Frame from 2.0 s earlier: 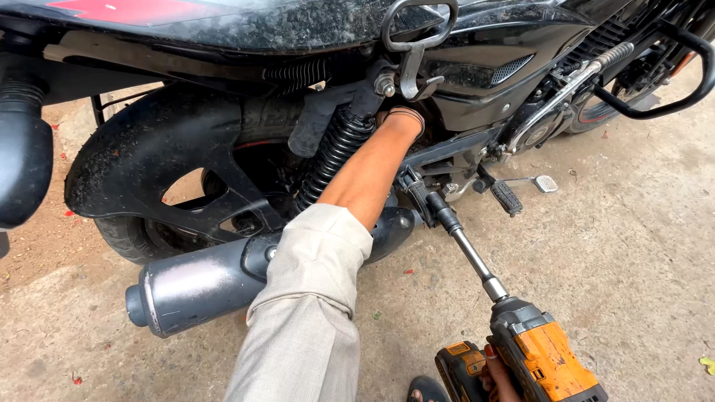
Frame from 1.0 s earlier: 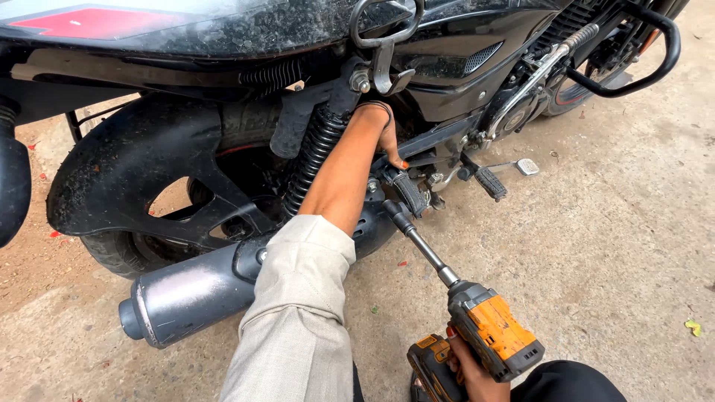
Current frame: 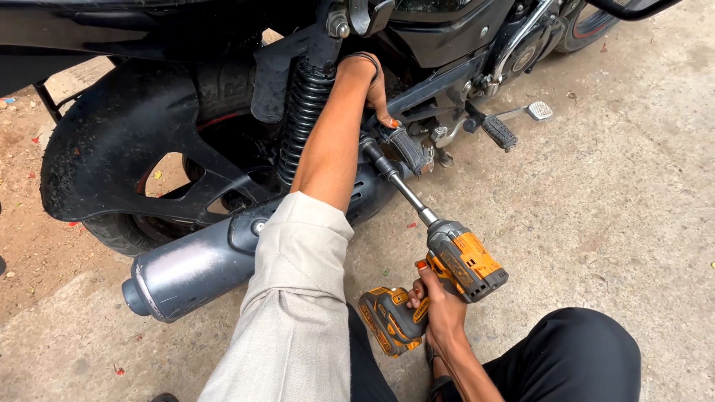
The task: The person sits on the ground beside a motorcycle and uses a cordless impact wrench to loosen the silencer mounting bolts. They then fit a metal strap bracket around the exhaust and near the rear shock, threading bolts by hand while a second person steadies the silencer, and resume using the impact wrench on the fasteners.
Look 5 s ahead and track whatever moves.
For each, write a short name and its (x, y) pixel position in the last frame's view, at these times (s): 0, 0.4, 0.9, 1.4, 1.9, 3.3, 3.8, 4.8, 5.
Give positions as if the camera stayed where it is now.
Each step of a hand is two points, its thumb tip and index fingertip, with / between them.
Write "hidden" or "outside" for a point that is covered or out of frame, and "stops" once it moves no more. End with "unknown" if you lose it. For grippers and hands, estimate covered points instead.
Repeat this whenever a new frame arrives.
silver open-end spanner: hidden hidden hidden hidden hidden (354, 146) (352, 260) hidden hidden
left hand: (390, 126)/(363, 108) (391, 128)/(366, 105) (402, 113)/(369, 102) (395, 102)/(371, 100) (388, 91)/(374, 101) (333, 164)/(334, 160) (353, 270)/(352, 253) (373, 67)/(373, 54) (366, 77)/(367, 68)

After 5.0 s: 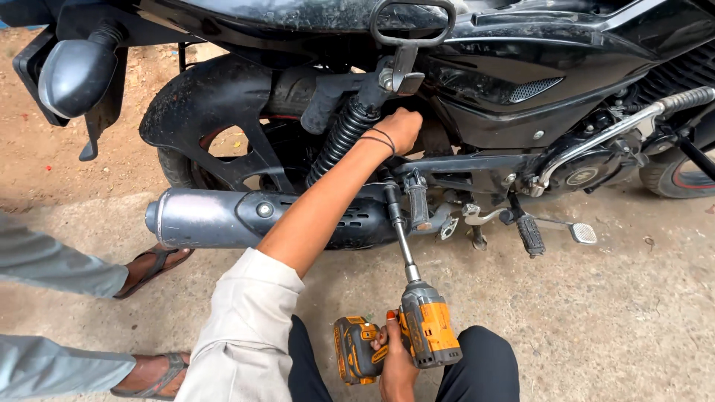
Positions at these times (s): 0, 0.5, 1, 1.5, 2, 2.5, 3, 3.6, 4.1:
orange cordless impact wrench: (426, 322) (422, 329) (420, 321) (414, 314) (408, 314) (416, 318) (446, 349) (440, 350) (448, 309)
silver open-end spanner: hidden hidden (407, 140) (403, 136) (401, 135) (399, 134) (401, 134) (390, 124) (391, 119)
left hand: (407, 137)/(411, 131) (405, 149)/(412, 125) (408, 143)/(393, 145) (405, 141)/(393, 145) (406, 141)/(392, 146) (405, 140)/(389, 147) (404, 142)/(391, 146) (395, 129)/(389, 137) (400, 121)/(394, 130)
right hand: (390, 319)/(389, 317) (386, 319)/(385, 317) (387, 314)/(385, 314) (382, 310)/(383, 308) (384, 312)/(387, 310) (392, 314)/(392, 313) (418, 340)/(417, 342) (415, 345)/(433, 344) (431, 307)/(445, 311)

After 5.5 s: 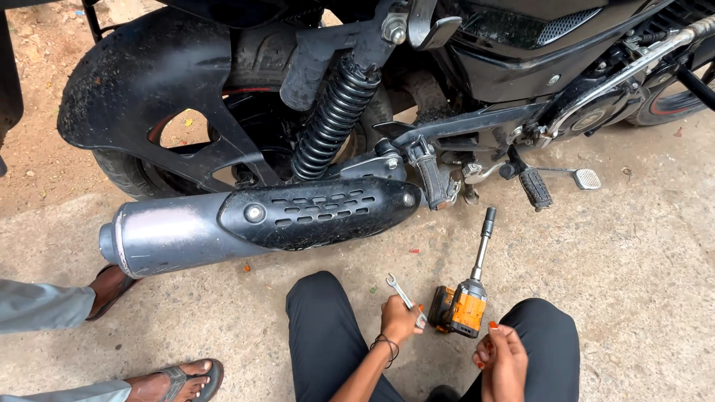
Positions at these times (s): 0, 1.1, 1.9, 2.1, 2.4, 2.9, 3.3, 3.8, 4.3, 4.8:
grey silencer with black heat shield: (259, 221) (258, 210) (259, 208) (257, 208) (255, 206) (255, 196) (258, 204) stops
long silver bolt: (392, 163) (393, 157) (390, 162) (384, 164) (387, 167) (401, 179) (429, 191) (432, 193) (442, 249) (398, 297)
left hand: (421, 305)/(420, 306) (291, 246)/(317, 210) (303, 239)/(319, 213) (302, 240)/(318, 214) (305, 237)/(318, 212) (302, 227)/(317, 211) (301, 237)/(323, 205) (302, 240)/(322, 210) (303, 235)/(322, 206) (299, 237)/(317, 206)
right hand: (491, 325)/(489, 331) (389, 163)/(393, 168) (393, 167)/(392, 174) (387, 167)/(392, 171) (392, 166)/(394, 171) (397, 165)/(400, 167) (405, 174)/(410, 175) (404, 176)/(407, 177) (423, 248)/(422, 249) (397, 295)/(398, 298)

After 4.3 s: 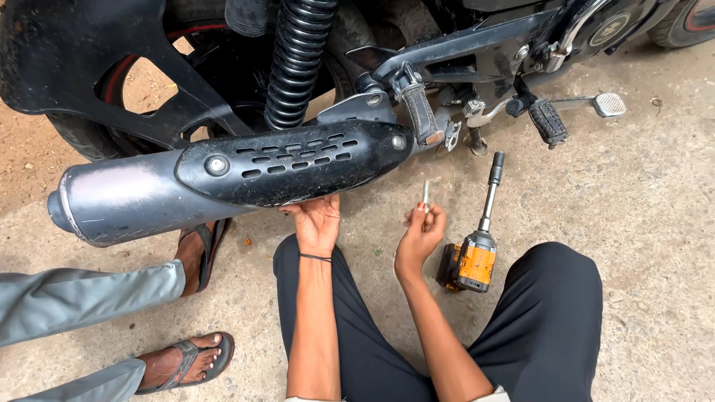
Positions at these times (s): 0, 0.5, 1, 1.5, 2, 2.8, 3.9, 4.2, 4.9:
grey silencer with black heat shield: (230, 176) (224, 176) (222, 177) (270, 190) (242, 198) stops
long silver bolt: (426, 195) (400, 264) (375, 290) (375, 290) (375, 290) (375, 290) (375, 290) (375, 290) (385, 287)
rusty metal strap bracket: hidden hidden hidden outside outside (297, 104) (318, 120) (309, 115) (292, 128)
folding passenger footpeg: (420, 114) (420, 114) (420, 114) (420, 114) (383, 103) (388, 112) (391, 112) (395, 120) (412, 144)
left hand: (284, 206)/(303, 173) (279, 207)/(297, 173) (274, 210)/(295, 174) (266, 230)/(299, 204) outside (290, 113)/(308, 108) (337, 120)/(339, 118) (326, 114)/(330, 112) (333, 123)/(338, 122)
right hand: (417, 206)/(416, 207) (404, 264)/(406, 267) (401, 218)/(398, 219) (425, 105)/(440, 96) (375, 123)/(389, 85) (391, 121)/(402, 95) (405, 124)/(406, 99) (420, 116)/(416, 102) (389, 303)/(383, 284)

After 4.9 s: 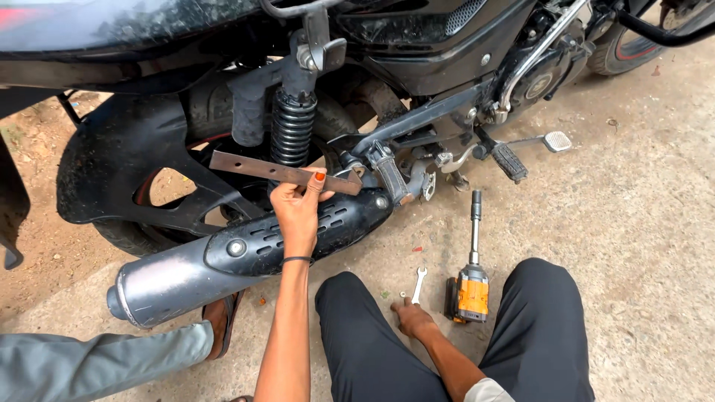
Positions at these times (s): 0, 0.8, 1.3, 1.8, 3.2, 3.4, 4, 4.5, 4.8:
long silver bolt: (397, 310) (397, 313) (405, 252) (394, 221) (413, 265) (413, 265) (414, 265) (410, 230) (414, 187)
rusty metal strap bracket: (286, 174) (265, 180) (282, 169) (286, 173) (303, 176) (304, 174) (290, 177) (327, 167) (327, 167)
left hand: (320, 172)/(325, 169) (294, 166)/(299, 166) (310, 161)/(313, 160) (310, 164)/(311, 164) (345, 168)/(329, 184) (341, 165)/(329, 180) (339, 170)/(329, 182) (297, 265)/(308, 271) (256, 283)/(285, 252)
right hand: (403, 326)/(395, 308) (403, 320)/(404, 315) (409, 260)/(410, 258) (399, 237)/(399, 228) (418, 273)/(418, 270) (418, 275)/(418, 271) (418, 272)/(418, 270) (422, 243)/(420, 238) (428, 195)/(425, 190)

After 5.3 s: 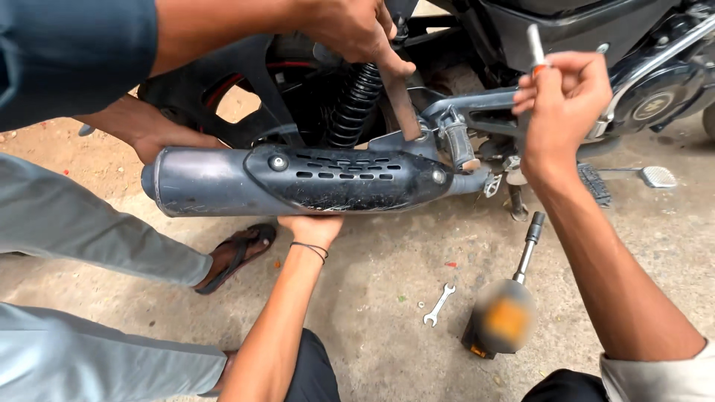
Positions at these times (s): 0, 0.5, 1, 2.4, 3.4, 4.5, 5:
long silver bolt: (536, 48) (434, 114) (415, 197) (436, 162) (444, 180) hidden (443, 205)
rusty metal strap bracket: (397, 95) (397, 95) (397, 95) (384, 53) (398, 52) (416, 102) (417, 101)
left hand: (284, 188)/(309, 165) (282, 191)/(313, 161) (274, 191)/(303, 162) (410, 128)/(405, 129) (415, 128)/(408, 123) (424, 127)/(404, 118) (422, 122)/(396, 125)
right hand: (552, 59)/(554, 58) (442, 137)/(446, 132) (418, 213)/(421, 208) (441, 175)/(446, 169) (446, 193)/(446, 187) (404, 171)/(387, 156) (431, 216)/(434, 207)

